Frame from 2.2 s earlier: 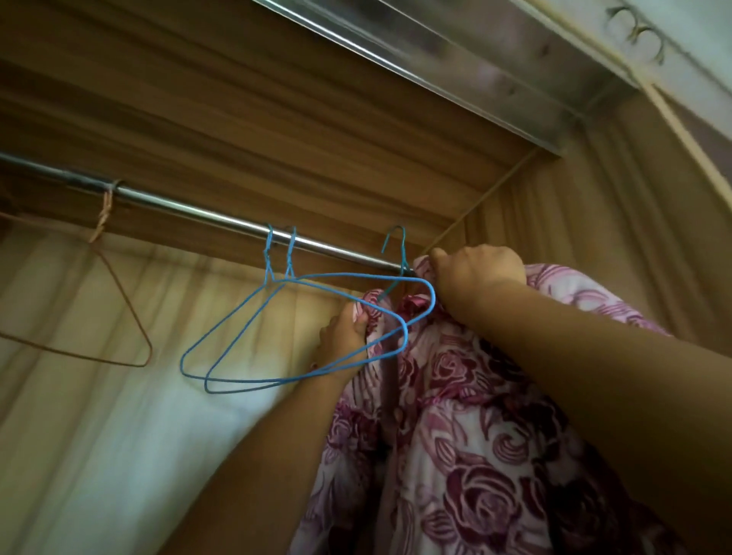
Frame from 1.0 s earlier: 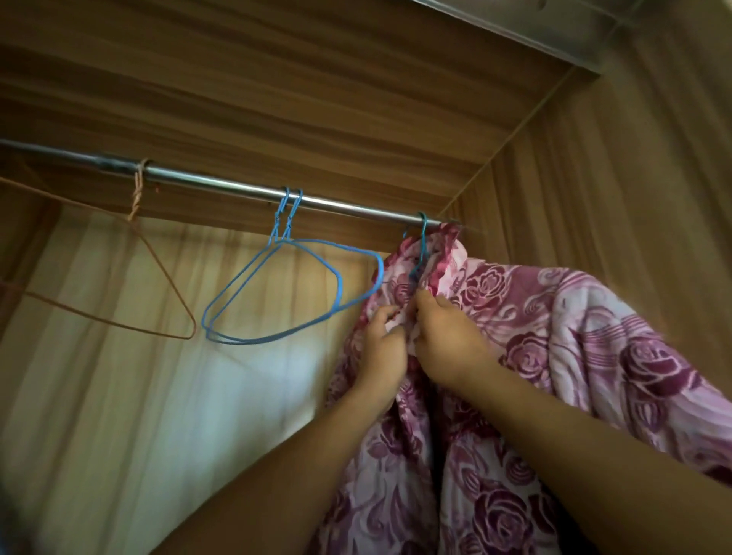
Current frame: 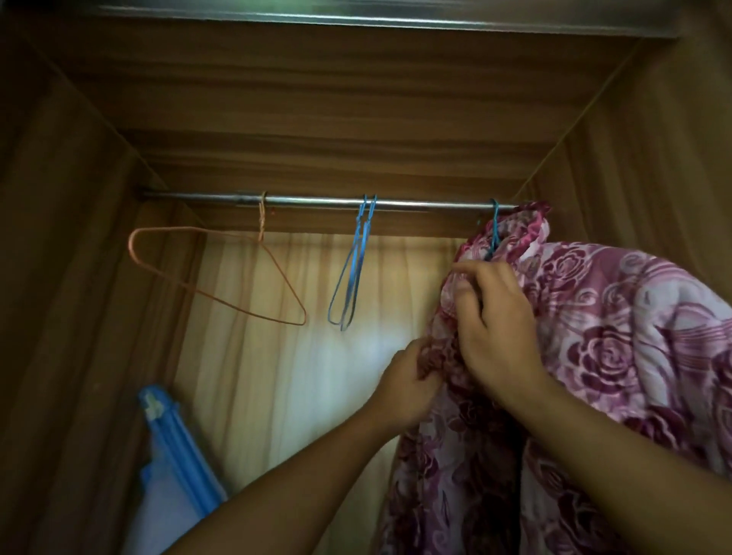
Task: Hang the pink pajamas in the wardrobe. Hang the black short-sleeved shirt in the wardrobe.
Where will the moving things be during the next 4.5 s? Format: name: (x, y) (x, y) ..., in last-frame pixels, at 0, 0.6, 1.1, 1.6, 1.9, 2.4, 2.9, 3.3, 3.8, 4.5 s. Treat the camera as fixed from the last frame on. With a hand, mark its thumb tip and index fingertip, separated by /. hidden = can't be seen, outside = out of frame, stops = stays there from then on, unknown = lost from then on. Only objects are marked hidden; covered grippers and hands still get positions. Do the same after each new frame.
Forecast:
pink floral pajama top: (560, 400) (491, 385) (491, 385) (491, 385) hidden hidden hidden hidden hidden hidden
blue wire hanger: (345, 280) (321, 284) (308, 274) (200, 272) (142, 262) (106, 276) (124, 298) hidden hidden hidden
blue wire hanger: (357, 278) (358, 281) (339, 277) (225, 274) (198, 268) (148, 285) (157, 304) hidden hidden hidden
orange wire hanger: (234, 269) (234, 269) (234, 269) (218, 266) (149, 267) (103, 266) (100, 289) hidden hidden hidden
left hand: (442, 365)/(451, 349) (333, 361)/(318, 350) (295, 298)/(302, 281) (179, 249)/(176, 255) (126, 249)/(120, 258) (77, 275)/(34, 255) outside unknown
right hand: (461, 282)/(451, 269) (310, 255)/(315, 258) (275, 246)/(270, 258) (182, 240)/(165, 257) (142, 238)/(131, 263) (130, 238)/(125, 262) outside/(69, 546) unknown

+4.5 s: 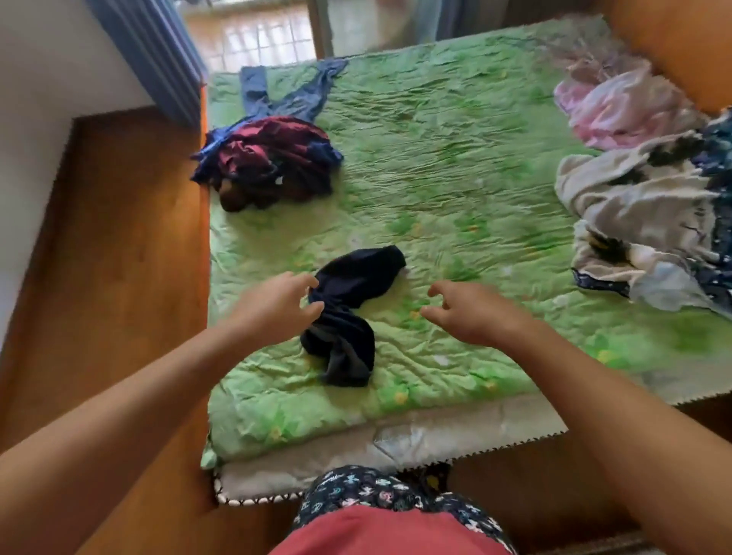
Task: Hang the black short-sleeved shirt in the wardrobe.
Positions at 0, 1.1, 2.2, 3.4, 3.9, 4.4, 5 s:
black and gray short-sleeved shirt: (347, 307) (347, 301) (355, 198) (261, 86) (319, 90) (382, 146) (318, 191)
left hand: (325, 302)/(317, 281) (330, 342)/(331, 336) (336, 183)/(331, 149) outside (211, 59)/(175, 24) (350, 181)/(361, 176) (309, 15)/(326, 8)
right hand: (422, 308)/(429, 291) (353, 346)/(355, 342) (362, 76)/(336, 68) (292, 148)/(286, 97) (297, 49)/(319, 12) outside (328, 95)/(332, 78)

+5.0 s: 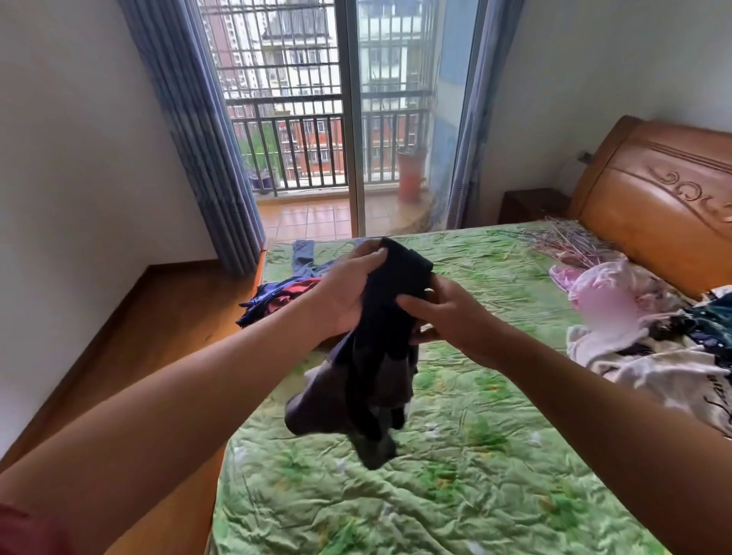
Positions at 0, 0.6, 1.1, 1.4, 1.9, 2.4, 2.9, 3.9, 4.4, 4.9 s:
black and gray short-sleeved shirt: (372, 355) (402, 355) (447, 324) (431, 333) (430, 341) (418, 345) (413, 337) (605, 344) outside outside
left hand: (386, 254)/(396, 249) (386, 287)/(388, 268) (414, 266)/(413, 253) (407, 252)/(406, 216) (367, 335)/(358, 324) (331, 266)/(321, 259) (307, 226)/(316, 217) (551, 186)/(540, 193) outside unknown
right hand: (396, 298)/(396, 286) (408, 234)/(398, 239) (434, 193)/(448, 181) (442, 208)/(466, 181) (473, 200)/(497, 181) (510, 224)/(500, 223) (526, 224)/(525, 222) outside unknown

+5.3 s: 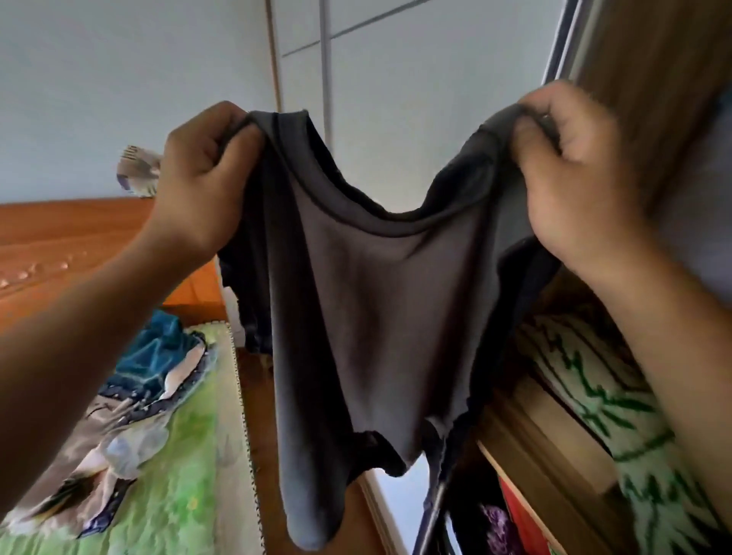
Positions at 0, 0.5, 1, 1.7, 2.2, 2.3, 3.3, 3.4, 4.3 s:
black and gray short-sleeved shirt: (372, 320) (523, 373) hidden hidden outside outside outside stops
left hand: (253, 134)/(246, 166) (465, 141)/(458, 174) outside outside outside outside outside outside outside
right hand: (520, 115)/(504, 120) outside unknown

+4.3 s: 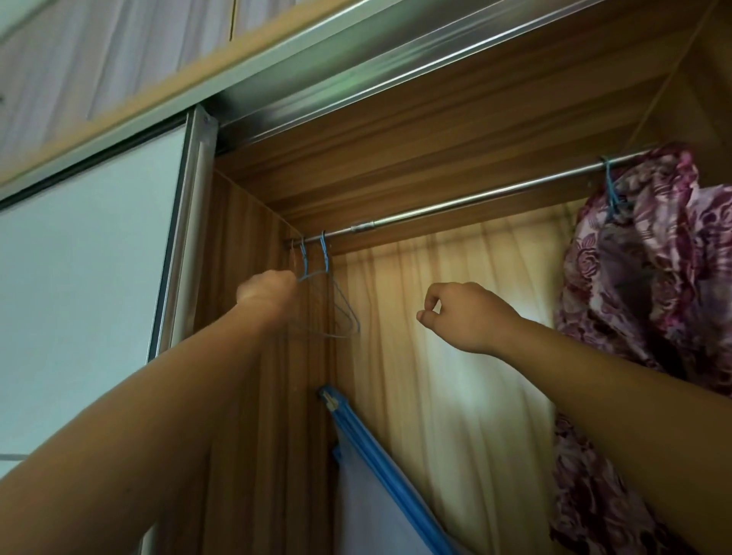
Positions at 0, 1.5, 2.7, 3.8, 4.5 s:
blue wire hanger: (323, 307) (465, 444) outside outside outside
left hand: (283, 298)/(286, 296) (434, 515)/(434, 490) outside (468, 538)/(471, 548) outside
right hand: (419, 309)/(431, 313) (449, 392)/(458, 397) outside outside (524, 539)/(528, 547)

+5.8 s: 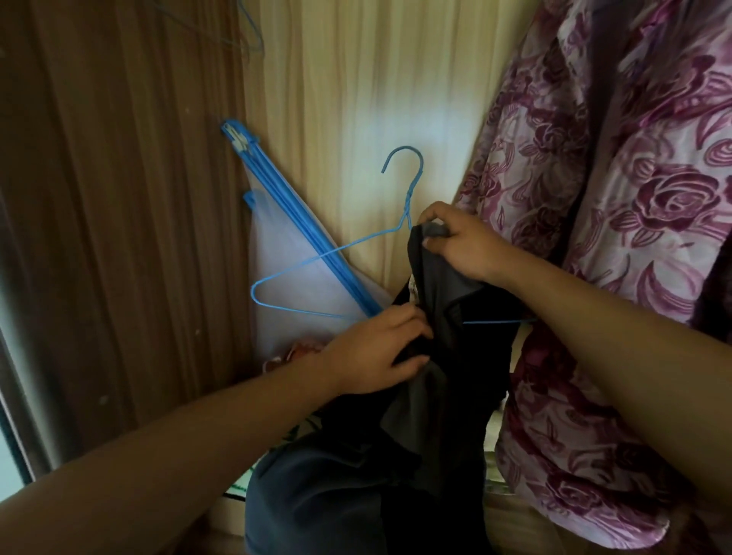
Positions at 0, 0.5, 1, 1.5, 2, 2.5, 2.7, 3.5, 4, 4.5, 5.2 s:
blue wire hanger: (395, 278) (417, 282) (440, 271) (433, 267) (377, 198) (441, 97) (450, 71) outside outside outside outside
black and gray short-sleeved shirt: (406, 435) (406, 433) (391, 400) (397, 378) (386, 327) (420, 246) (434, 218) (542, 78) (542, 100) (519, 149) (495, 192)
left hand: (423, 357)/(427, 336) (372, 388)/(378, 369) (284, 292)/(300, 280) (311, 239)/(308, 246) (319, 167)/(315, 180) (347, 99)/(346, 76) (334, 69)/(323, 91) outside (468, 14)/outside (458, 118)/(455, 106) (419, 289)/(412, 293)
right hand: (425, 242)/(420, 232) (452, 239)/(437, 238) (472, 241)/(464, 238) (469, 237)/(471, 239) (489, 201)/(488, 211) (546, 82)/(557, 103) (558, 54)/(570, 71) outside outside (560, 69)/(615, 28) (472, 323)/(515, 335)

